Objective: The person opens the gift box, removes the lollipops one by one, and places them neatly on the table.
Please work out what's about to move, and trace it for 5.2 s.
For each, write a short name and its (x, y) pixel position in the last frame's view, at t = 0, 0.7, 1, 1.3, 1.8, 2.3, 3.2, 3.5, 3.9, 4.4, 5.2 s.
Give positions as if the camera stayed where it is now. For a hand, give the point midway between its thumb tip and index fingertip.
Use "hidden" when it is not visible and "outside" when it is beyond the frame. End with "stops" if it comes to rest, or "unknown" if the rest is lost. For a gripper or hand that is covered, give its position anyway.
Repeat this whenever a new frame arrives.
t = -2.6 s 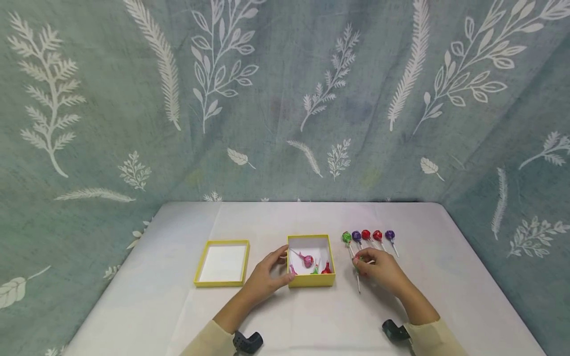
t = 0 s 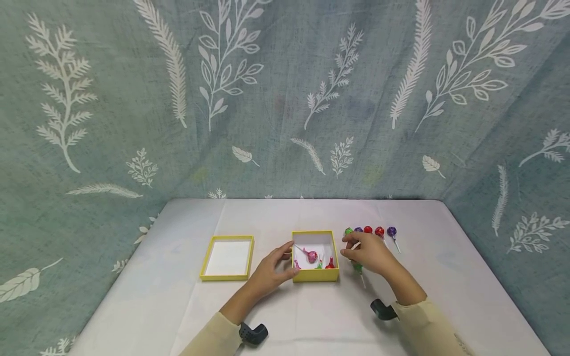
pink lollipop: (297, 264) (297, 264) (297, 264) (297, 267) (299, 266) (300, 265) (301, 255) (302, 245) (309, 238) (322, 234) (350, 242)
right hand: (330, 246) (292, 256) (287, 262) (288, 266) (287, 264) (287, 261) (288, 256) (287, 241) (295, 236) (307, 231) (335, 234)

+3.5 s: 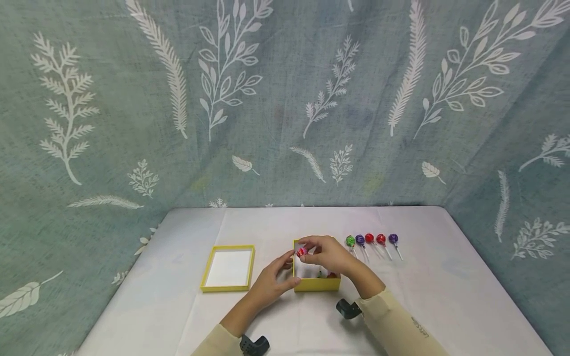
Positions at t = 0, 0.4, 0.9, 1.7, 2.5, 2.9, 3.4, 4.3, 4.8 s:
pink lollipop: (303, 253) (310, 246) (323, 242) (351, 250) (372, 257) (374, 264) (376, 271) stops
right hand: (288, 250) (295, 244) (308, 238) (336, 242) (357, 251) (358, 260) (359, 267) stops

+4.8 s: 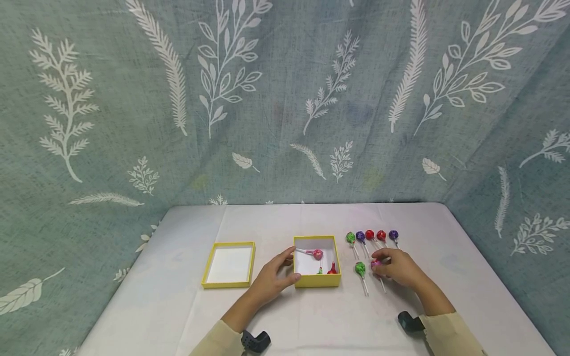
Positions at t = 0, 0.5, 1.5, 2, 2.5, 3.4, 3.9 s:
right hand: (360, 264) (360, 267) (355, 251) (330, 245) (312, 247) (291, 253) (293, 258)

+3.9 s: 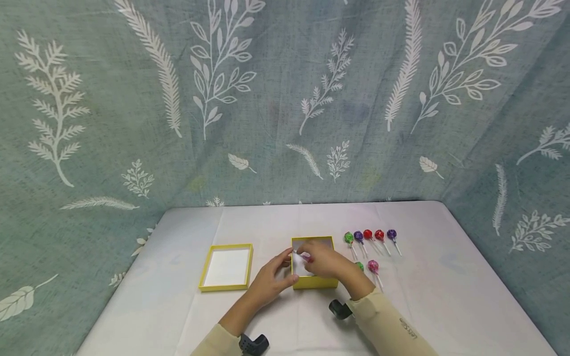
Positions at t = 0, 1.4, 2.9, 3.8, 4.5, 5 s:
pink lollipop: (309, 258) (298, 254) (299, 259) (321, 246) (349, 244) (371, 251)
right hand: (290, 259) (283, 254) (285, 259) (305, 244) (332, 241) (355, 246)

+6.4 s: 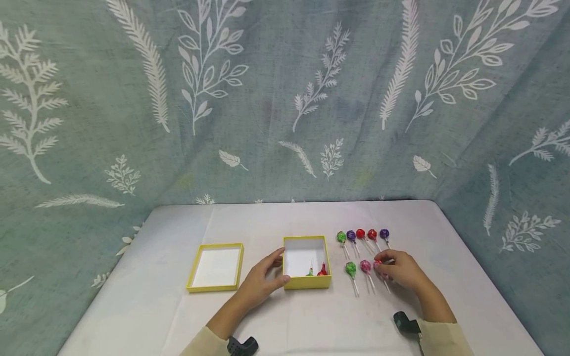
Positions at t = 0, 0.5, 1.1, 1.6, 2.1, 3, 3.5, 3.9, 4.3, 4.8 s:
right hand: (362, 262) (363, 263) (363, 262) (364, 266) (364, 264) (340, 252) (312, 248) (294, 255) (277, 265) (274, 268)

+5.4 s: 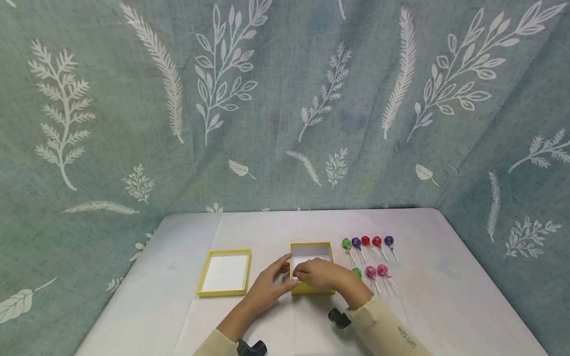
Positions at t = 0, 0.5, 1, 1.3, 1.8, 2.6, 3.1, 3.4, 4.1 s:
green lollipop: hidden (308, 267) (310, 261) (309, 257) (310, 256) (318, 246) (333, 245) (344, 250) (361, 256)
right hand: (284, 274) (294, 270) (291, 263) (288, 258) (291, 258) (300, 246) (316, 243) (326, 247) (346, 253)

